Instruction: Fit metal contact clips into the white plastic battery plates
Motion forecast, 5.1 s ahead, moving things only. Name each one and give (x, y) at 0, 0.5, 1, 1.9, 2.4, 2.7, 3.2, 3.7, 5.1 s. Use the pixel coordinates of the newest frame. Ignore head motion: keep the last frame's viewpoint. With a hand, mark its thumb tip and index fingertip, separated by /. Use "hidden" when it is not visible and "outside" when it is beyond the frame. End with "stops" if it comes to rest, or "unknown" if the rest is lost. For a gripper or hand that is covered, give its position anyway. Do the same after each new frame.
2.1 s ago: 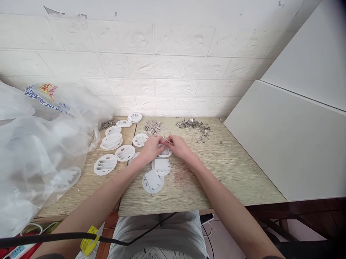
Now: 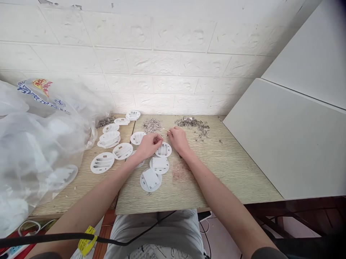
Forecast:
round white plastic battery plate: (163, 149) (163, 149) (163, 149) (163, 148) (163, 147) (165, 144) (166, 141) (167, 136) (165, 135)
thin metal hand tool: hidden (176, 146) (176, 144) (165, 138) (165, 139) (167, 137) (175, 141) (178, 138) (177, 141)
left hand: (161, 142)/(163, 142) (160, 141)/(163, 139) (159, 142)/(162, 139) (156, 142)/(161, 133) (155, 145)/(161, 135) (160, 145)/(164, 132) (165, 136)/(165, 131) (166, 140)/(170, 128) (166, 139)/(170, 129)
right hand: (169, 133)/(168, 136) (171, 131)/(171, 135) (167, 138)/(165, 137) (163, 140)/(165, 144) (162, 141)/(164, 143) (163, 139)/(165, 141) (163, 134)/(165, 134) (166, 129)/(169, 132) (167, 131)/(167, 133)

